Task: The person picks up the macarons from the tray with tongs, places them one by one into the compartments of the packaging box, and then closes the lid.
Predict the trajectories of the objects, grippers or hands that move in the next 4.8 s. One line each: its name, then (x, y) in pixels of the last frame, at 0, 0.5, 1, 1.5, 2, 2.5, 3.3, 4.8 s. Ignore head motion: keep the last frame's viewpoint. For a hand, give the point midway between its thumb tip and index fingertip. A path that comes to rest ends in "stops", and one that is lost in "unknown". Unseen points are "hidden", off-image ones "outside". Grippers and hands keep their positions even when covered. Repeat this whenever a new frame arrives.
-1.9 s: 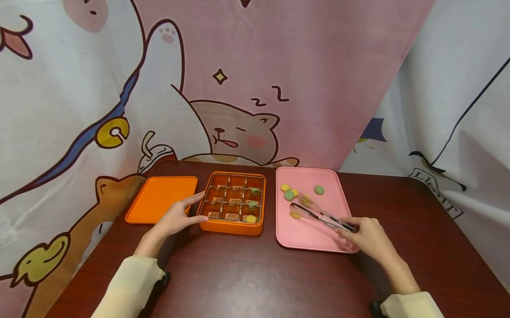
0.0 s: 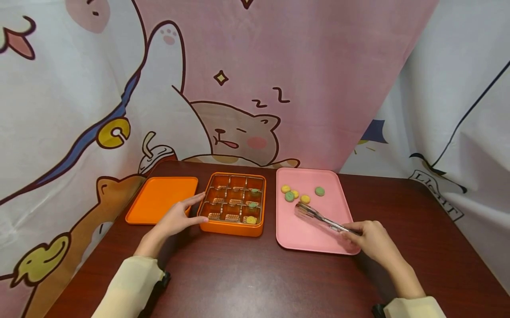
metal tongs: (327, 221) (327, 218) (323, 214) (317, 211) (308, 210) (296, 208) (277, 211) (269, 210)
yellow macaron: (300, 209) (300, 205) (296, 202) (290, 199) (282, 197) (268, 196) (248, 200) (234, 217)
right hand: (348, 232) (346, 229) (343, 226) (337, 224) (326, 221) (313, 218) (293, 221) (286, 220)

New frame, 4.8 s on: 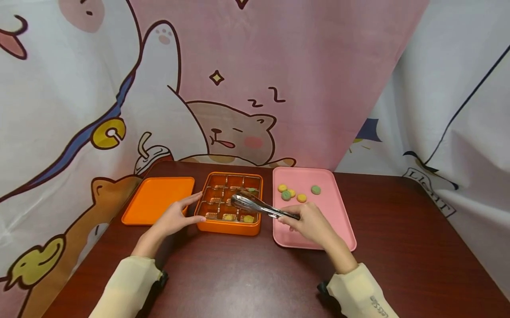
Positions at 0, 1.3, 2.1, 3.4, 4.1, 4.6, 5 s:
metal tongs: (266, 209) (300, 195) (308, 198) (311, 204) (312, 203) (310, 201) (307, 199)
right hand: (282, 218) (316, 207) (325, 208) (327, 214) (327, 213) (326, 212) (323, 209)

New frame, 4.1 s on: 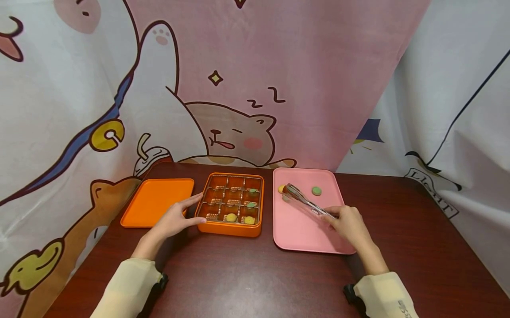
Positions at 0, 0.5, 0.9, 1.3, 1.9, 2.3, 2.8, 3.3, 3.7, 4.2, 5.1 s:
metal tongs: (312, 205) (310, 203) (308, 201) (302, 198) (288, 196) (277, 196) (268, 199) (267, 198) (277, 197) (293, 196) (318, 199)
green macaron: (287, 196) (285, 192) (282, 189) (276, 187) (261, 185) (250, 187) (240, 189) (232, 203) stops
right hand: (328, 215) (327, 213) (324, 211) (318, 210) (304, 205) (293, 206) (283, 209) (282, 210) (293, 207) (308, 206) (335, 211)

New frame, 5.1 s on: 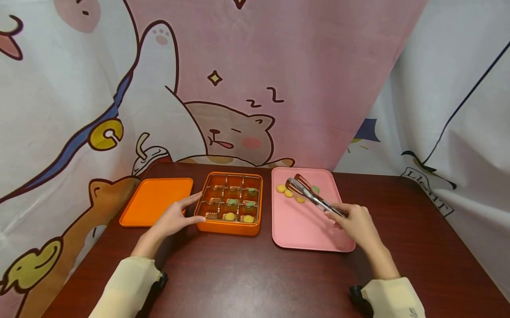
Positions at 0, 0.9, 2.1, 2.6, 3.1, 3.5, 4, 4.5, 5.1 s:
metal tongs: (316, 198) (323, 203) (325, 207) (325, 206) (320, 202) (313, 199) (300, 195) (287, 191) (269, 189)
yellow macaron: (300, 199) (300, 199) (304, 195) (303, 193) (298, 188) (289, 185) (277, 180) (264, 177) (247, 176)
right hand: (333, 210) (342, 216) (342, 221) (341, 219) (336, 214) (328, 210) (314, 205) (300, 200) (282, 198)

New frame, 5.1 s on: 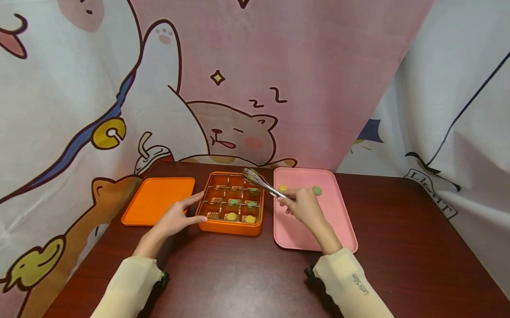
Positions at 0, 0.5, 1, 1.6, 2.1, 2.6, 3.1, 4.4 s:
metal tongs: (271, 189) (264, 190) (265, 189) (265, 191) (262, 194) (249, 192) (250, 185) (287, 181)
yellow macaron: (249, 176) (241, 178) (236, 198) (236, 198) (236, 198) (236, 198) (235, 190) (238, 189)
right hand: (284, 199) (275, 200) (279, 199) (279, 201) (278, 200) (266, 188) (266, 190) (299, 192)

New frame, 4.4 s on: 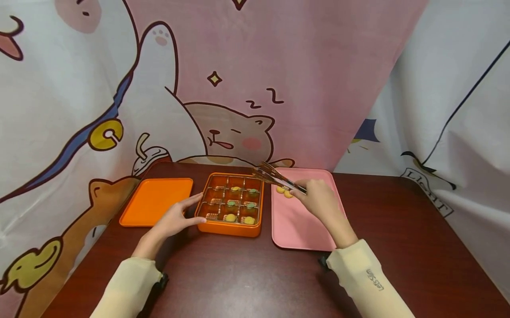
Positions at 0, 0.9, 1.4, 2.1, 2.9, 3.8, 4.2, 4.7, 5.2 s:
metal tongs: (284, 181) (325, 192) (332, 196) (334, 201) (317, 201) (263, 204) (241, 210) (238, 214) (247, 204)
green macaron: (314, 190) (314, 190) (314, 190) (316, 189) (294, 185) (236, 191) (214, 200) (211, 216) (211, 216)
right hand: (296, 192) (341, 201) (350, 208) (351, 212) (332, 212) (278, 216) (258, 220) (253, 222) (264, 214)

